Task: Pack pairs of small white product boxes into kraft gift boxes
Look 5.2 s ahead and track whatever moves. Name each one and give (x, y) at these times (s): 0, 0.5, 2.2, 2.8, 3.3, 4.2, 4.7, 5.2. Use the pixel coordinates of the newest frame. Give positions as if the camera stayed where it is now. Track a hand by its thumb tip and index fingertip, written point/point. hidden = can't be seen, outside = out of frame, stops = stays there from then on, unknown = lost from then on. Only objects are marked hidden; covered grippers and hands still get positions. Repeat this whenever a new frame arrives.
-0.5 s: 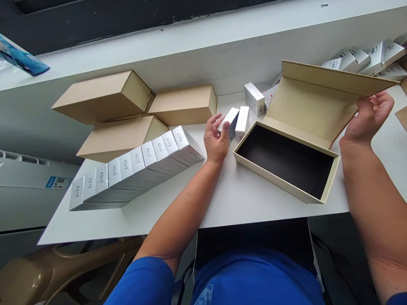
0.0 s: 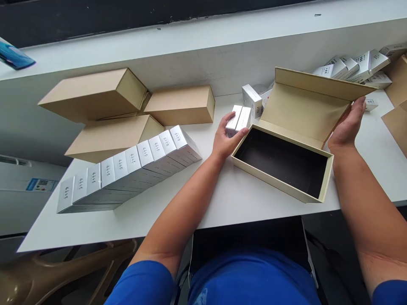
kraft gift box with hinged lid: hidden (286, 151) hidden (294, 157) (291, 160) (288, 164) stops
pair of small white product boxes: (238, 120) (245, 112) (275, 118) (292, 167) (298, 183) (309, 194) stops
small white product box: (252, 99) (252, 99) (252, 99) (252, 99) (252, 99) (252, 99) (241, 97) (240, 101)
left hand: (248, 130)/(236, 113) (242, 126)/(242, 108) (269, 118)/(249, 108) (295, 164)/(284, 152) (295, 175)/(280, 160) (257, 126)/(236, 94) (247, 96)/(247, 90) unknown

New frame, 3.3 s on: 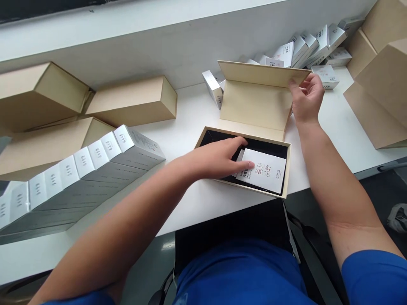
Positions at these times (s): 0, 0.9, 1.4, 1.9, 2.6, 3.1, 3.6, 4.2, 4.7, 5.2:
kraft gift box with hinged lid: (251, 149) (256, 153) (255, 154) (256, 156) (256, 156) (264, 155) (267, 159) (268, 160) (253, 155) (253, 155)
pair of small white product boxes: (262, 171) (272, 182) stops
small white product box: (213, 88) (213, 88) (198, 86) (196, 90) (193, 96) (193, 96) (193, 96) (203, 104) outside hidden
small white product box: hidden (233, 87) (233, 87) (233, 87) (233, 89) (242, 84) (192, 61) (211, 91) (234, 13) (288, 69)
left hand: (256, 164)/(246, 149) (224, 117)/(197, 83) (202, 84)/(208, 78) unknown

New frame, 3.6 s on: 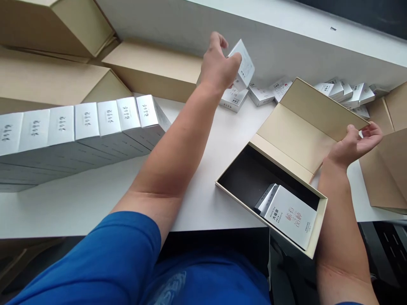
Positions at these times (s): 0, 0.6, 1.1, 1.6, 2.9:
small white product box: (234, 97) (240, 108) (385, 55) hidden (287, 226)
small white product box: (242, 63) (243, 96) (316, 48) (348, 118) (248, 181)
left hand: (239, 60)/(229, 47) (243, 117)/(230, 91) (311, 81)/(299, 71) (341, 200)/(369, 83) unknown
right hand: (347, 135)/(367, 125) (344, 136)/(364, 124) (354, 140)/(403, 122) (385, 112)/(326, 110) (259, 185)/(256, 182)

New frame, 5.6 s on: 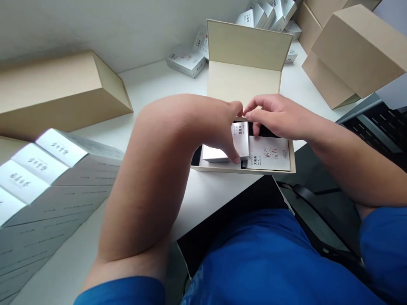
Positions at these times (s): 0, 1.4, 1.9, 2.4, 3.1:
kraft gift box with hinged lid: (245, 131) (242, 129) (239, 116) (241, 135) (237, 137)
small white product box: (228, 142) (219, 145) (213, 125) hidden hidden
left hand: (236, 158)/(234, 121) (228, 144)/(240, 118) unknown
right hand: (242, 117)/(244, 119) (289, 78)/(297, 84) (305, 75)/(322, 78) (283, 171)/(294, 103) (262, 162)/(267, 107)

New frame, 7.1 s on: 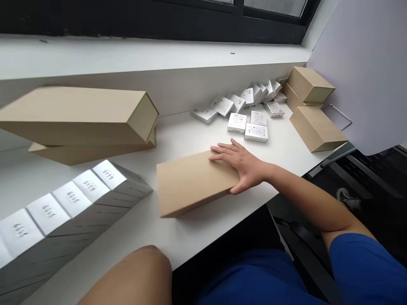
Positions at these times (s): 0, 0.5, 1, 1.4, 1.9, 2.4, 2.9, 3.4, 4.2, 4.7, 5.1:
kraft gift box with hinged lid: (197, 181) (205, 168) (205, 165) (205, 167) (206, 167) (203, 168) (201, 168) (204, 156) (191, 149) (190, 168) (202, 171)
small white product box: (256, 132) (256, 132) (255, 132) (252, 140) (250, 145) (250, 145) (246, 145) (244, 134) (265, 139) (265, 139) (254, 141)
small white product box: (237, 123) (237, 123) (237, 123) (237, 123) (234, 122) (256, 138) (249, 135) (252, 140) (265, 136) (265, 136) (258, 133)
right hand: (230, 195)/(209, 161) (238, 151)/(223, 129) (249, 143)/(257, 127) (251, 147)/(257, 130) (224, 131)/(232, 115) (257, 146)/(247, 131) (248, 152)/(251, 129) (246, 154)/(253, 137) (209, 131)/(212, 121) (200, 150)/(206, 135) (247, 135)/(254, 123)

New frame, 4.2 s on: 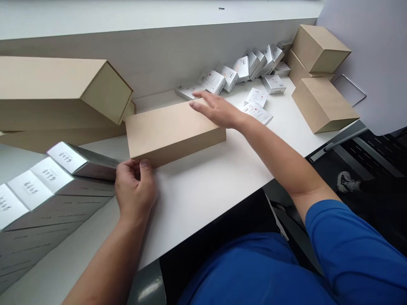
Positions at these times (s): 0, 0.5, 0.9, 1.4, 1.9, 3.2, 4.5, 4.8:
kraft gift box with hinged lid: (175, 133) (174, 154) (187, 156) (206, 160) stops
small white product box: (259, 119) (259, 119) (246, 122) (239, 115) (206, 150) (224, 154) (191, 183) (191, 183)
small white product box: (257, 112) (257, 112) (250, 111) (249, 109) (177, 160) (208, 159) (186, 175) (186, 175)
left hand: (147, 164)/(142, 164) (139, 174)/(134, 173) unknown
right hand: (189, 110)/(196, 99) (180, 132)/(189, 115) (238, 114)/(247, 100) (243, 125)/(248, 95) (169, 214)/(164, 141) (204, 200)/(207, 149) unknown

